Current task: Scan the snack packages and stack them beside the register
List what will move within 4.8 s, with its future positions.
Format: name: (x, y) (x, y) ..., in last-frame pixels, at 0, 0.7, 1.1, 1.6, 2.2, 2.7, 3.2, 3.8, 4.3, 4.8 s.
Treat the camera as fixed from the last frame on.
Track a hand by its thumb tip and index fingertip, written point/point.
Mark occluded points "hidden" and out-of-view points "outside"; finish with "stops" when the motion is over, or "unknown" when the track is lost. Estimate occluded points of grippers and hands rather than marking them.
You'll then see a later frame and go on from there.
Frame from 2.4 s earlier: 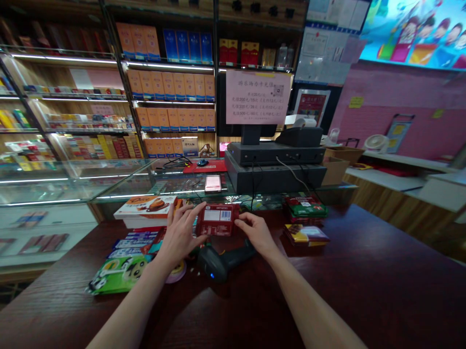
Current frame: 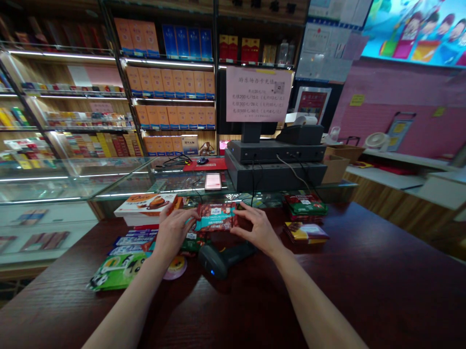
red and teal snack packet: (217, 217) (217, 216) (221, 214) (258, 209) (297, 201) (307, 198) stops
left hand: (195, 218)/(198, 219) (199, 219)/(200, 221) (202, 217)/(206, 217) (241, 212)/(242, 216) (282, 201)/(282, 205) (295, 197)/(295, 201) (294, 196)/(296, 199) (293, 197)/(294, 201) (291, 198)/(294, 201) (286, 200)/(291, 199)
right hand: (231, 231)/(232, 213) (235, 228)/(234, 210) (237, 228)/(237, 211) (276, 223)/(274, 207) (315, 215)/(314, 200) (324, 208)/(319, 194) (323, 206)/(318, 194) (324, 205)/(318, 198) (324, 206)/(318, 199) (327, 206)/(322, 198)

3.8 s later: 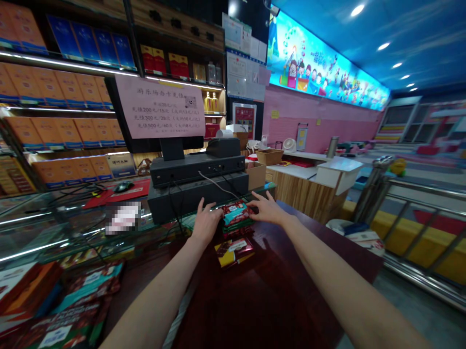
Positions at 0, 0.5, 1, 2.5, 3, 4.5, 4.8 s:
red and teal snack packet: (90, 285) (90, 285) (90, 285) (90, 285) (90, 285) (119, 275) (129, 271)
left hand: (220, 215)/(223, 218) (219, 217)/(224, 218) (214, 221)/(220, 217) (113, 273)/(123, 273) (75, 296)/(88, 288) (73, 298)/(78, 292) (83, 294)/(92, 290)
right hand: (250, 215)/(246, 208) (250, 216)/(246, 210) (252, 215)/(248, 208) (187, 260)/(178, 246) (146, 284)/(137, 269) (130, 289)/(124, 277) (143, 285)/(135, 272)

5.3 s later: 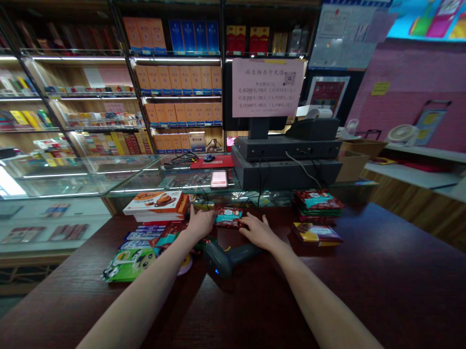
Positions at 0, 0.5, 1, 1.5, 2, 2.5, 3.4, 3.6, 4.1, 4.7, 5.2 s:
red and teal snack packet: (229, 217) (231, 213) (218, 204) hidden hidden hidden hidden hidden hidden (180, 224) (179, 216)
left hand: (213, 218)/(215, 217) (215, 220)/(219, 217) (207, 223)/(212, 206) (202, 223)/(209, 210) (203, 218)/(200, 220) (208, 216)/(203, 213) (208, 228)/(207, 196) (207, 228)/(207, 197) (204, 229)/(208, 202) (197, 226)/(200, 199) (185, 222)/(184, 196)
right hand: (241, 230)/(236, 222) (245, 232)/(237, 215) (250, 220)/(237, 205) (247, 220)/(236, 211) (240, 219)/(240, 222) (241, 213)/(243, 220) (239, 211)/(240, 215) (237, 212)/(237, 216) (237, 214)/(236, 217) (237, 215)/(235, 207) (243, 263)/(230, 232)

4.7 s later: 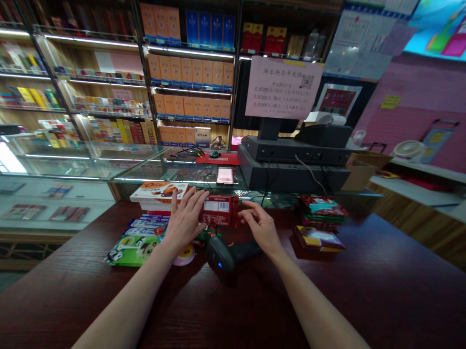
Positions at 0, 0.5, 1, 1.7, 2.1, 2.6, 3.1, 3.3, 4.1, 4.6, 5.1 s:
red and teal snack packet: (217, 209) (203, 204) (201, 203) (199, 202) (199, 202) (199, 202) (200, 202) (203, 203) (222, 213) (224, 213) (227, 211)
black handheld barcode scanner: (229, 254) (229, 254) (229, 252) (229, 228) (230, 228) (227, 248) (225, 256) stops
left hand: (203, 219)/(209, 193) (190, 214)/(193, 188) (189, 214)/(191, 188) (186, 214)/(189, 188) (185, 214)/(189, 188) (186, 213)/(189, 188) (187, 213)/(191, 188) (190, 213)/(194, 189) (207, 221)/(215, 195) (207, 222)/(214, 194) (206, 213)/(207, 191)
right hand: (244, 212)/(242, 204) (246, 259)/(235, 228) (245, 267)/(230, 238) (241, 241)/(233, 220) (242, 242)/(233, 222) (244, 264)/(230, 234) (242, 269)/(228, 241) (242, 271)/(230, 243) (240, 218)/(240, 216) (241, 216)/(242, 219) (246, 212)/(247, 216)

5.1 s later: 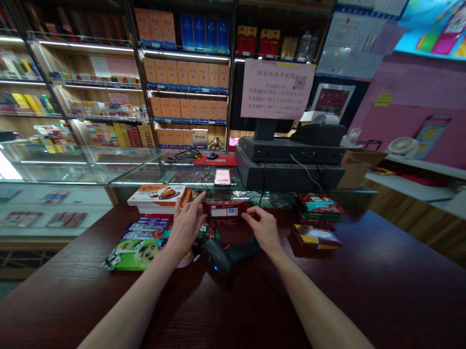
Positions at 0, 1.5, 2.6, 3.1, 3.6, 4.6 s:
red and teal snack packet: (224, 212) (221, 213) (253, 206) (304, 202) (328, 199) (329, 199)
left hand: (203, 214)/(204, 193) (200, 212)/(204, 214) (226, 205)/(228, 208) (272, 200)/(273, 203) (298, 199)/(299, 200) (301, 199)/(305, 200)
right hand: (243, 213)/(244, 216) (236, 229)/(239, 212) (264, 220)/(264, 204) (309, 219)/(309, 203) (335, 215)/(334, 201) (337, 211)/(332, 198)

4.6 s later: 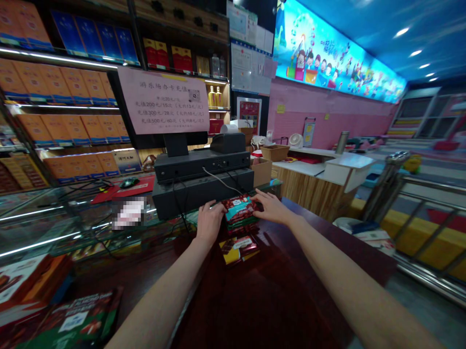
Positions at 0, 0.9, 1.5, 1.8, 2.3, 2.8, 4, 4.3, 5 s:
green and brown snack packet: (75, 321) (75, 321) (75, 321) (75, 321) (75, 321) (75, 321) (75, 321) (65, 334) (77, 327)
left hand: (222, 213)/(226, 213) (218, 217)/(227, 213) (199, 229)/(210, 220) (178, 238)/(190, 231) (124, 266)/(138, 254) (79, 295)/(96, 276) (24, 330)/(42, 317) (38, 330)/(47, 317) (38, 327)/(37, 321)
right hand: (255, 213)/(250, 201) (254, 214)/(249, 199) (245, 225)/(234, 206) (230, 233)/(218, 216) (189, 258)/(174, 241) (152, 285)/(138, 267) (125, 306)/(111, 303) (126, 305)/(114, 302) (128, 299)/(122, 292)

